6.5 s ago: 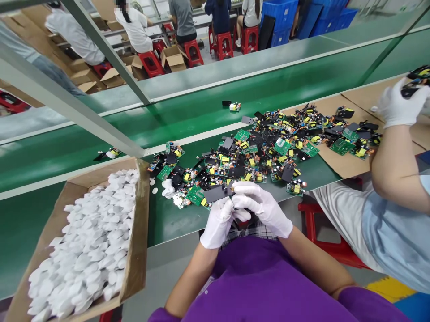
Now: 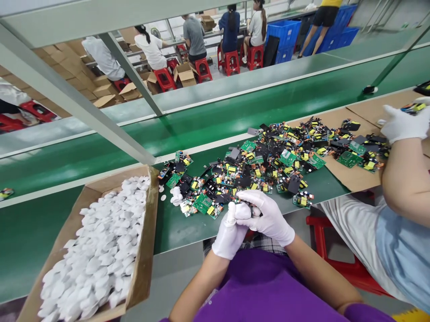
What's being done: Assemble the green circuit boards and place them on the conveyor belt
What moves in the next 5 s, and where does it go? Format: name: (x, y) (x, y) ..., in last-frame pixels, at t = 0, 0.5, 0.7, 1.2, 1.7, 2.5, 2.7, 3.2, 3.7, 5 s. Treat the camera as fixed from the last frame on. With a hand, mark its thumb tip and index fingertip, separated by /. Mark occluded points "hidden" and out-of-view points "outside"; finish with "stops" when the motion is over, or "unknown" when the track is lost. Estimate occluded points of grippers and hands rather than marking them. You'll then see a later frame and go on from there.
green circuit board with black flap: (247, 209) (243, 211) (231, 211) (149, 135) (188, 129) (104, 167) stops
green circuit board with yellow components: hidden hidden hidden hidden hidden (177, 163) (178, 162) (164, 206) (165, 221) (181, 210)
white plastic cap: (243, 211) (212, 187) (197, 176) (150, 138) (188, 132) (102, 168) stops
left hand: (232, 199)/(238, 219) (239, 203)/(235, 220) (238, 204)/(236, 220) (177, 205)/(188, 198) (190, 204)/(198, 204) (186, 204)/(195, 200) (185, 205)/(193, 200) (169, 208)/(164, 202) (151, 221)/(158, 219) (173, 205)/(175, 198)
right hand: (237, 222)/(238, 197) (235, 219)/(232, 195) (232, 217)/(223, 197) (210, 149)/(205, 135) (218, 133)/(220, 129) (184, 160)/(170, 159) (180, 159)/(176, 157) (165, 205)/(164, 202) (171, 205)/(172, 203) (179, 197)/(180, 198)

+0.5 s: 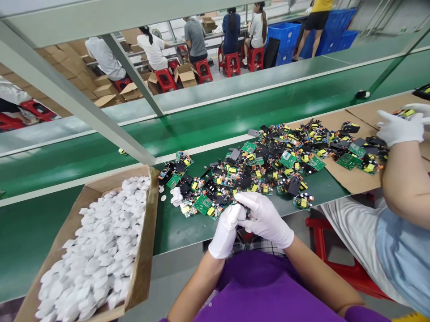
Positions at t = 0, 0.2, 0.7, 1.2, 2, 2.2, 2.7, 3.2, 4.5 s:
green circuit board with black flap: (245, 213) (232, 213) (153, 137) (190, 131) (106, 168) stops
green circuit board with yellow components: hidden hidden hidden hidden (177, 164) (179, 163) (164, 207) (164, 222) (181, 211)
white plastic cap: (214, 189) (200, 177) (154, 140) (189, 133) (104, 169) stops
left hand: (239, 205)/(235, 222) (239, 206)/(236, 222) (178, 206)/(188, 199) (190, 206)/(198, 205) (186, 205)/(195, 201) (185, 206)/(193, 201) (169, 209)/(164, 203) (151, 222)/(158, 220) (173, 206)/(175, 199)
right hand: (235, 220)/(233, 197) (232, 218)/(223, 198) (211, 151)/(206, 136) (218, 134)/(221, 130) (184, 161)/(170, 160) (181, 160)/(177, 158) (166, 206)/(165, 203) (171, 206)/(172, 204) (179, 198)/(180, 199)

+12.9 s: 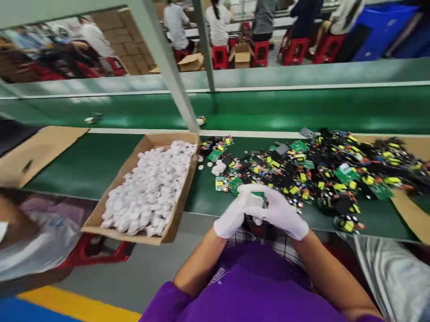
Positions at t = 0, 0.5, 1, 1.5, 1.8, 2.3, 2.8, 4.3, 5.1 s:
green circuit board with yellow components: (257, 198) (260, 196) (252, 190) (249, 190) (251, 190) (255, 191) (257, 195) hidden (210, 172)
white plastic cap: (255, 202) (259, 200) (251, 191) (249, 190) (251, 191) (252, 192) (254, 194) hidden hidden
right hand: (243, 209)/(239, 190) (249, 203)/(239, 187) (259, 194)/(255, 174) (260, 194)/(275, 204) (259, 194)/(270, 195) (255, 191)/(253, 184) (266, 186)/(252, 180) (215, 172)/(219, 170) (222, 166)/(215, 160)

